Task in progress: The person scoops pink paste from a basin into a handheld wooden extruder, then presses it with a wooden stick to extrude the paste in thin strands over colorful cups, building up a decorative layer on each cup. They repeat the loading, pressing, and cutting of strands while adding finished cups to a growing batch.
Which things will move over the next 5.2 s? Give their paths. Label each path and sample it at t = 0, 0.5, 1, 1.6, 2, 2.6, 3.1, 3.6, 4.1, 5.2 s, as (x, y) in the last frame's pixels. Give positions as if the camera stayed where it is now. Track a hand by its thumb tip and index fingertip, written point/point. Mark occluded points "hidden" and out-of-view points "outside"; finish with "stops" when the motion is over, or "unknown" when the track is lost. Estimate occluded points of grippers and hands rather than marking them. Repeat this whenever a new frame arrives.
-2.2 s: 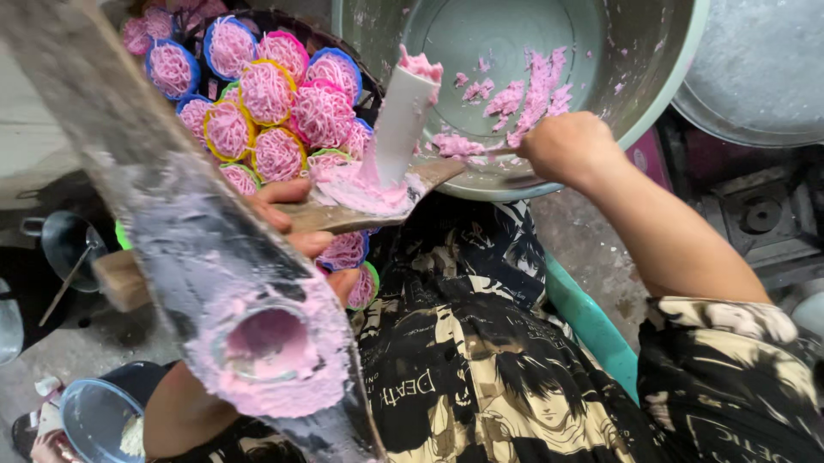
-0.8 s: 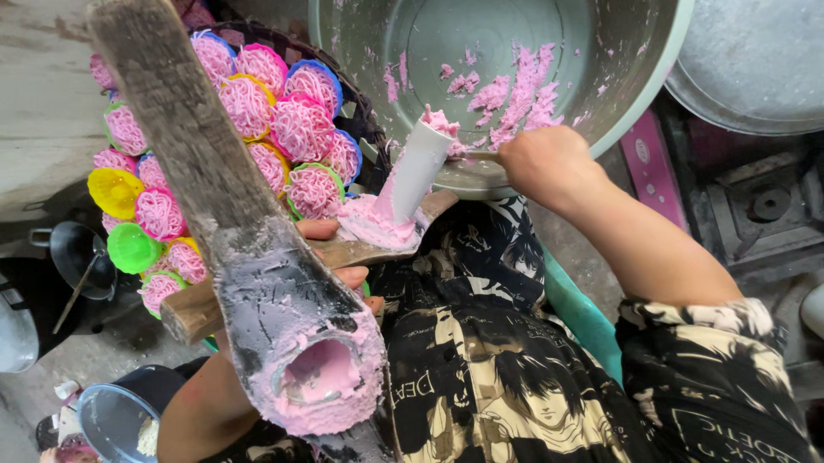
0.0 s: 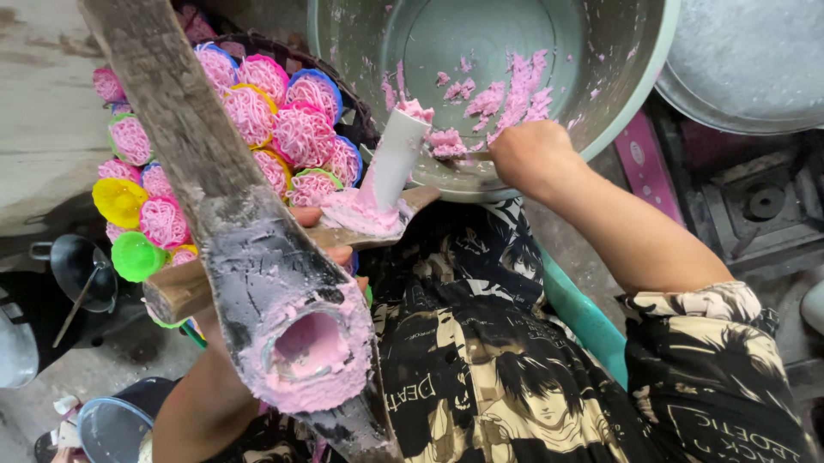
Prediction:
wooden extruder handle with metal barrel: (290, 309) (283, 320) (315, 304) (300, 295) (301, 286) (307, 283) (318, 287) (321, 296) (322, 290) (312, 291)
flat wooden spatula stick: (483, 156) (473, 147) (517, 142) (438, 79) (458, 104) (447, 109) (518, 127) (510, 134) (478, 122) (454, 82)
left hand: (323, 260)/(317, 213) (327, 265)/(321, 218) (338, 269)/(331, 221) (348, 244)/(340, 202) (343, 244)/(331, 199) (333, 256)/(307, 219) (353, 259)/(334, 221) (350, 268)/(331, 232) (352, 269)/(334, 238) (351, 261)/(331, 234)
right hand: (516, 159)/(522, 165) (501, 152)/(506, 158) (537, 143)/(557, 143) (444, 75)/(455, 83) (482, 115)/(484, 117) (466, 115)/(470, 118) (528, 128)/(549, 128) (530, 129)/(541, 132) (505, 122)/(511, 124) (477, 90)/(474, 91)

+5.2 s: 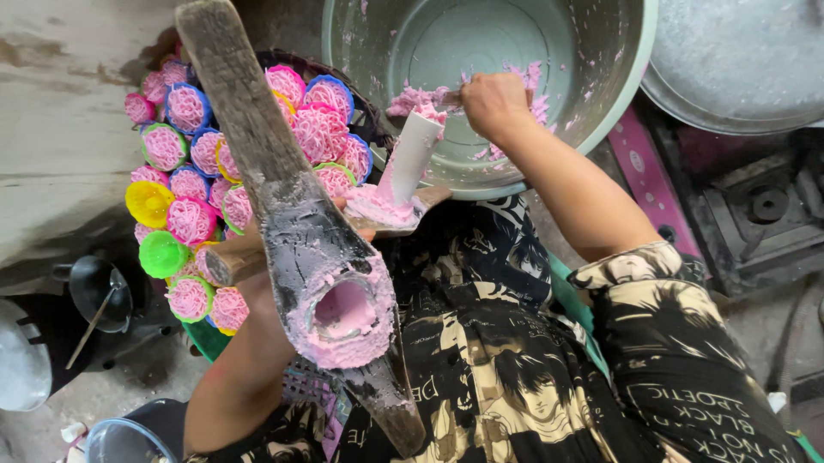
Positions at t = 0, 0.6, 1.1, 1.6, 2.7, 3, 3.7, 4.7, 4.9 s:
wooden extruder handle with metal barrel: (327, 277) (341, 266) (375, 254) (396, 164) (484, 135) (459, 89) (449, 128) (462, 148) (463, 144)
wooden plunger handle with white rod: (380, 213) (385, 215) (394, 203) (327, 126) (468, 189) (450, 150) (435, 182) (443, 193) (447, 198)
flat wooden spatula stick: (456, 98) (513, 91) (535, 102) (710, 75) (616, 225) (672, 159) (582, 207) (603, 170) (547, 206)
left hand: (363, 250)/(344, 222) (366, 257)/(349, 235) (393, 251)/(376, 220) (392, 165)/(373, 137) (459, 142)/(454, 102) (448, 101)/(439, 67) (429, 139)/(417, 107) (444, 154)/(437, 125) (442, 152)/(436, 122)
right hand: (478, 104)/(476, 106) (518, 104)/(533, 101) (542, 116)/(560, 112) (785, 95)/(761, 115) (636, 232)/(539, 203) outside (573, 226)/(563, 181) (552, 199)/(600, 158) (492, 226)/(482, 187)

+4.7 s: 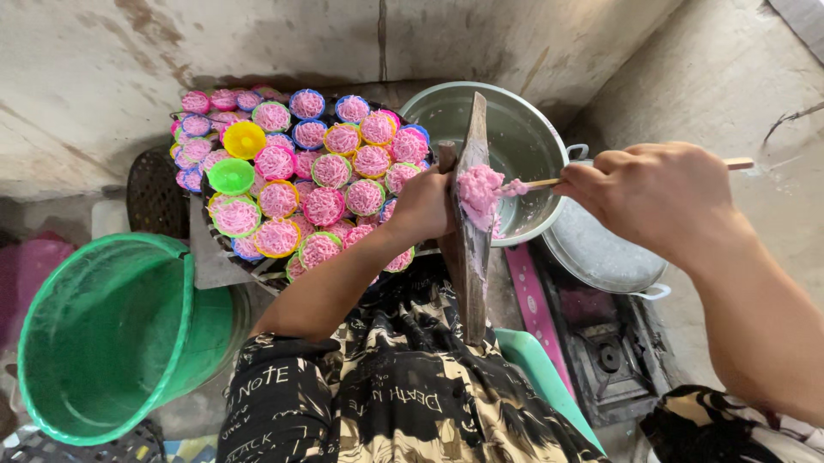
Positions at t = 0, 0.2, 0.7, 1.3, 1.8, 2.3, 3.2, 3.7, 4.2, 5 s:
wooden extruder handle with metal barrel: (474, 203) (472, 204) (480, 186) (479, 182) (456, 162) (454, 168) (185, 161) (273, 200) (286, 191) (269, 133)
wooden plunger handle with white rod: (449, 231) (447, 239) (457, 221) (458, 204) (482, 269) (474, 269) (357, 205) (329, 113) (280, 153) (306, 69)
flat wooden spatula stick: (592, 177) (573, 180) (565, 158) (538, 189) (520, 227) (516, 237) (508, 236) stops
left hand: (462, 203)/(462, 186) (457, 205)/(459, 186) (466, 182)/(465, 168) (471, 182)/(466, 168) (453, 172)/(450, 161) (449, 174)/(442, 163) (243, 194)/(203, 92) (277, 233)/(259, 216) (298, 230)/(281, 216) (80, 7)/outside
right hand: (568, 189)/(586, 181) (537, 195)/(535, 176) (593, 181)/(607, 162) (570, 222)/(566, 209) (555, 235)/(556, 227) (543, 246)/(542, 238) (446, 193)/(329, 217) (344, 194)/(325, 47) (321, 237)/(261, 154) (388, 93)/(363, 181)

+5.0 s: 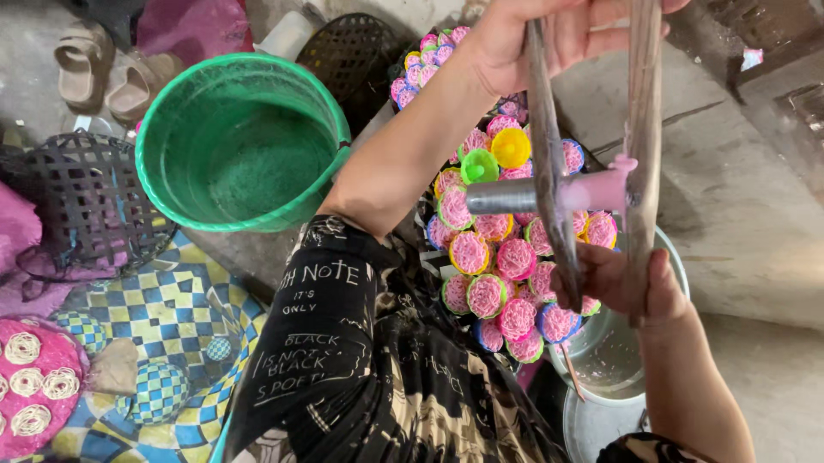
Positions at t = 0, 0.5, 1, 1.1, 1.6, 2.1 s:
wooden extruder handle with metal barrel: (547, 180) (538, 169) (535, 149) (540, 160) (525, 154) (557, 152)
wooden plunger handle with white rod: (640, 180) (585, 154) (577, 138) (581, 148) (559, 145) (600, 152)
left hand: outside outside outside outside outside/(515, 15) outside/(564, 18)
right hand: (670, 255)/(549, 260) (629, 215)/(566, 223) (610, 204)/(577, 211) (612, 216)/(582, 226) (585, 210)/(566, 232) (617, 228)/(566, 225)

